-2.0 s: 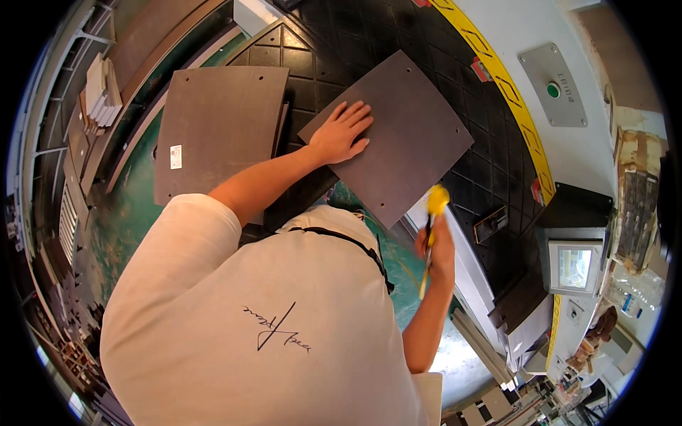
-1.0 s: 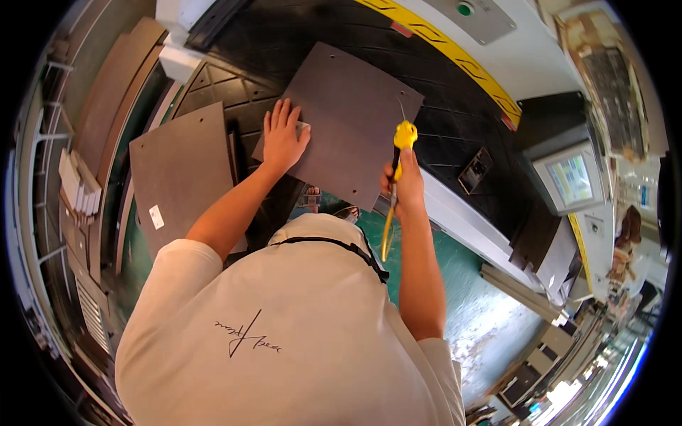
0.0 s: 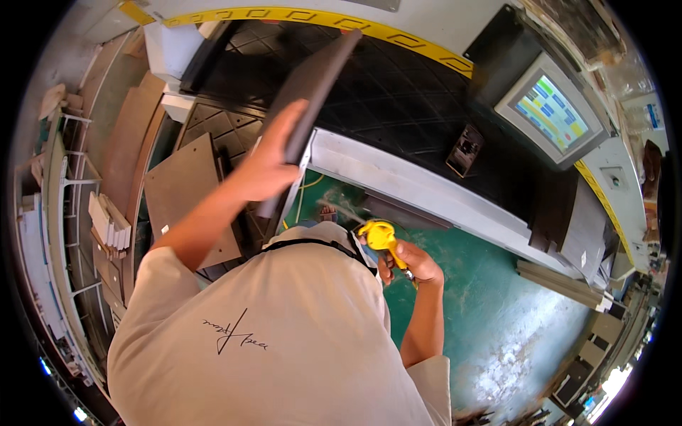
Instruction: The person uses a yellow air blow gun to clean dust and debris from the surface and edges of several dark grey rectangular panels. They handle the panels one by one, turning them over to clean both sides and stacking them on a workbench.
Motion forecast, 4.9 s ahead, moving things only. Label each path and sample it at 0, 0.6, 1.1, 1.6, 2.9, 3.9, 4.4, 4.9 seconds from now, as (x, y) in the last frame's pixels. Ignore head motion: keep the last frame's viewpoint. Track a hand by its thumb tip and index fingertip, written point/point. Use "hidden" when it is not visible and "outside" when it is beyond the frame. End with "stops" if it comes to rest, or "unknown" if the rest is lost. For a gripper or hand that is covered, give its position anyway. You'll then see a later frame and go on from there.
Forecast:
dark grey rectangular panel: (302, 112) (230, 98) (232, 98) (229, 104) stops
yellow air blow gun: (380, 236) (303, 171) (332, 146) (291, 138) (254, 151) (255, 156) (268, 146) (270, 150)
left hand: (294, 169)/(304, 105) (202, 108)/(200, 82) (202, 97)/(200, 81) (198, 88)/(197, 78) (200, 101)/(203, 78) stops
right hand: (402, 242)/(380, 252) (322, 160)/(324, 183) (344, 145)/(341, 160) (296, 155)/(286, 156) (260, 162)/(263, 149) (258, 169)/(268, 155) (268, 164)/(276, 151) (271, 163)/(278, 150)

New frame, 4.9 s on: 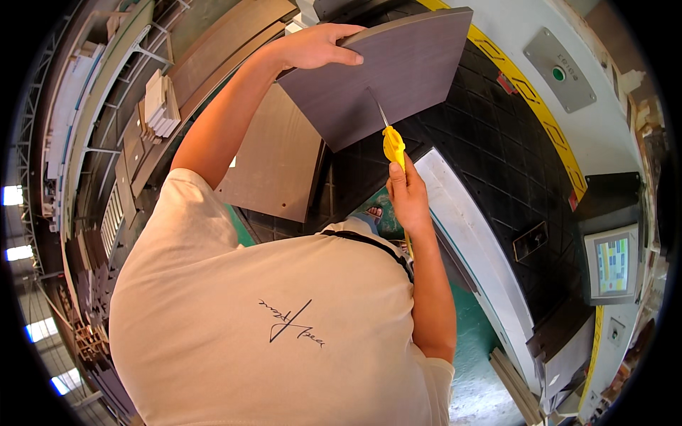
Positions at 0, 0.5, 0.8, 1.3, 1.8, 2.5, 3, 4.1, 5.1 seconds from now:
dark grey rectangular panel: (380, 77) (387, 80) (385, 79) (425, 108) (433, 138) stops
yellow air blow gun: (394, 147) (443, 155) (466, 197) (428, 277) (454, 314) (393, 158) (336, 155) (359, 147) (297, 141)
left hand: (365, 62)/(370, 37) (375, 67)/(376, 43) (370, 71)/(377, 45) (397, 152)/(429, 104) (439, 197)/(463, 177) (394, 197)/(404, 190) (346, 179)/(356, 160) (375, 155)/(361, 169) (321, 142)/(322, 146)
right hand: (394, 162)/(397, 149) (441, 177)/(421, 182) (463, 212)/(448, 216) (446, 284)/(426, 296) (456, 325)/(432, 327) (408, 192)/(424, 168) (617, 104)/(629, 90) (440, 88)/(441, 88) (375, 117)/(377, 117)

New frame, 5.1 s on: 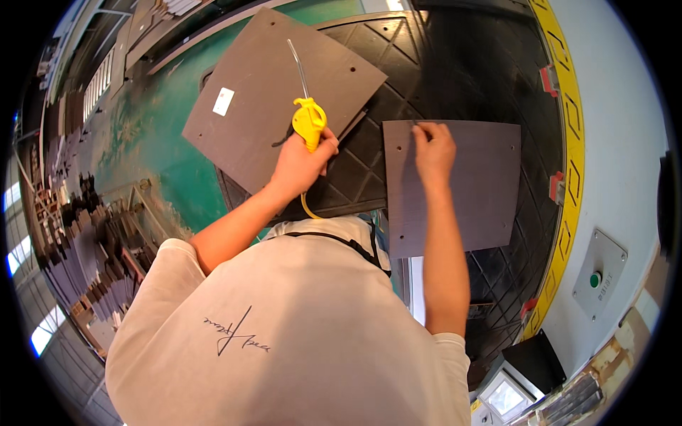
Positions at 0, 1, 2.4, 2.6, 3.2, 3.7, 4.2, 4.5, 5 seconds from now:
yellow air blow gun: (309, 122) (387, 140) (375, 140) (380, 139) (382, 133) (386, 133) (384, 134) (379, 133) (376, 166)
small thin metal tool: (422, 128) (404, 266) (500, 234) (505, 255) (474, 241) (437, 225) (395, 269) (475, 293) hidden
left hand: (336, 140)/(335, 142) (390, 167)/(378, 163) (386, 167)/(369, 163) (389, 167)/(374, 162) (390, 163)/(376, 160) (393, 164)/(379, 161) (392, 164)/(378, 163) (382, 162)/(373, 162) (373, 207)/(361, 196)
right hand: (412, 129)/(414, 129) (399, 260)/(401, 258) (501, 233)/(501, 236) (502, 256)/(504, 257) (424, 239)/(424, 240) (433, 222)/(435, 221) (390, 276)/(393, 274) (472, 296)/(477, 296) (594, 335)/(613, 337)

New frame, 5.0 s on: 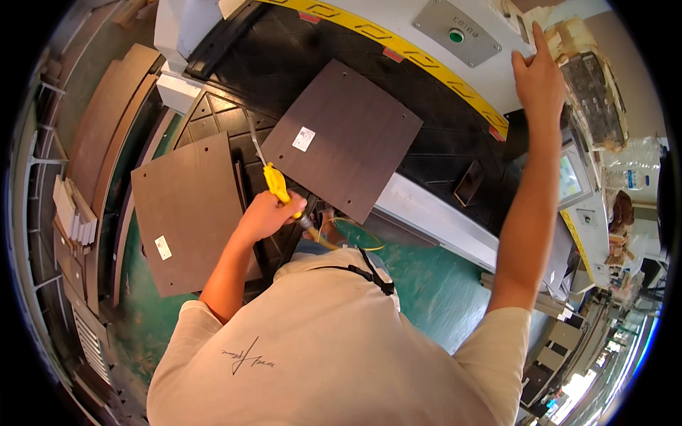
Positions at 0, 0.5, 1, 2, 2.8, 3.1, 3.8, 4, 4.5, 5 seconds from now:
dark grey rectangular panel: (344, 138) (344, 138) (341, 139) (337, 137) (361, 157) (361, 157) (343, 130) (343, 129) (344, 129) (338, 114)
yellow air blow gun: (276, 182) (346, 213) (354, 234) (404, 269) (420, 226) (382, 241) (394, 252) (367, 226) (404, 143) (368, 125)
left hand: (302, 204)/(293, 209) (323, 208)/(315, 216) (275, 155)/(261, 142) (316, 194)/(346, 172) (366, 222)/(395, 201) (367, 219)/(393, 200) (335, 195)/(347, 159) (300, 179)/(294, 131) (316, 191)/(297, 155) (329, 177)/(319, 142)
right hand: (513, 49)/(527, 29) (359, 235)/(347, 233) (363, 253)/(360, 263) (407, 276)/(394, 276) (420, 236)/(405, 237) (385, 222)/(375, 229) (397, 268)/(395, 266) (373, 243)/(374, 243) (392, 148)/(389, 157) (361, 134)/(358, 142)

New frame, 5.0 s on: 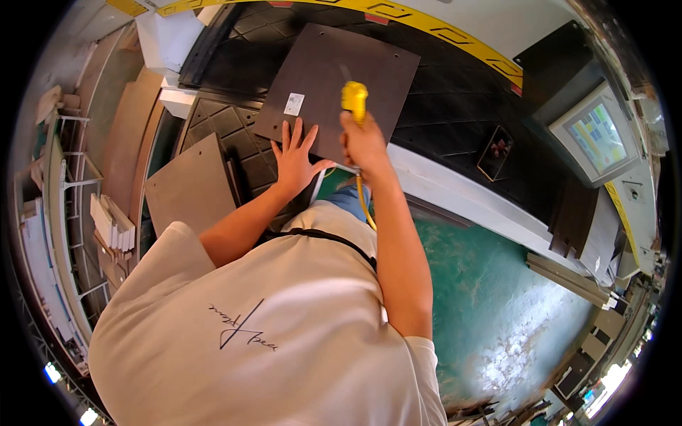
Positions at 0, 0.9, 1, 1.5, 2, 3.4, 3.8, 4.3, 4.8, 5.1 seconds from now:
dark grey rectangular panel: (338, 94) (321, 55) stops
yellow air blow gun: (355, 100) (392, 133) (396, 129) (425, 70) (400, 64) (374, 188) (406, 186) (399, 180) (383, 187) (386, 189)
left hand: (332, 162)/(316, 126) (321, 100)/(280, 75) (322, 94)/(281, 70) (323, 90)/(282, 69) (318, 91)/(278, 70) (319, 90)/(281, 71) stops
right hand: (347, 111)/(349, 121) (377, 169)/(373, 142) (379, 168)/(378, 140) (379, 120)/(400, 85) (365, 123)/(375, 90) (369, 207)/(360, 207) (392, 202)/(385, 197) (384, 217)/(382, 189) (397, 201)/(367, 192) (394, 205)/(370, 200)

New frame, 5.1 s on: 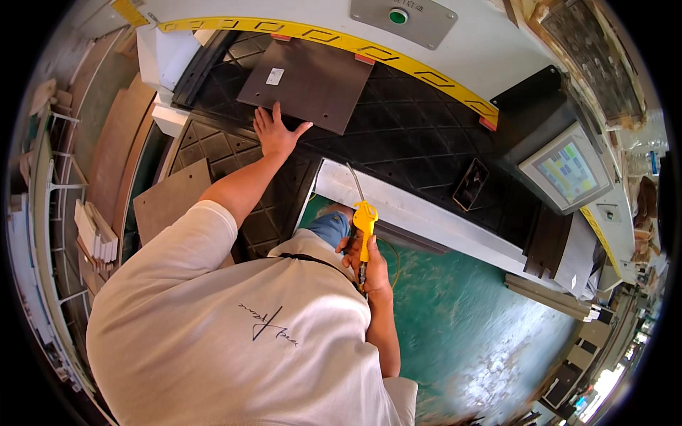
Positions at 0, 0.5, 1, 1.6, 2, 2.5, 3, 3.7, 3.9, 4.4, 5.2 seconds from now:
dark grey rectangular panel: (307, 83) (306, 84) (307, 84) (306, 84) (307, 84) (308, 84) (307, 84) (305, 85) (307, 85) (307, 84) (320, 101)
yellow air blow gun: (365, 219) (367, 223) (362, 226) (376, 230) (385, 254) (430, 283) (425, 291) (405, 284) (400, 281) (449, 312) (393, 240)
left hand: (309, 123)/(275, 100) (309, 122)/(275, 101) (309, 122)/(275, 100) (308, 122)/(275, 101) (308, 123)/(275, 101) (308, 122)/(275, 101) (305, 123)/(281, 103) (332, 138)/(316, 110) (335, 138)/(315, 109) (344, 132)/(322, 110) (273, 161)/(274, 139)
right hand: (373, 234)/(350, 229) (377, 238)/(353, 229) (371, 241)/(347, 236) (383, 245)/(360, 240) (398, 266)/(380, 271) (433, 298)/(411, 287) (427, 306)/(408, 293) (413, 297)/(393, 287) (403, 294)/(385, 294) (448, 327)/(429, 326) (395, 252)/(372, 248)

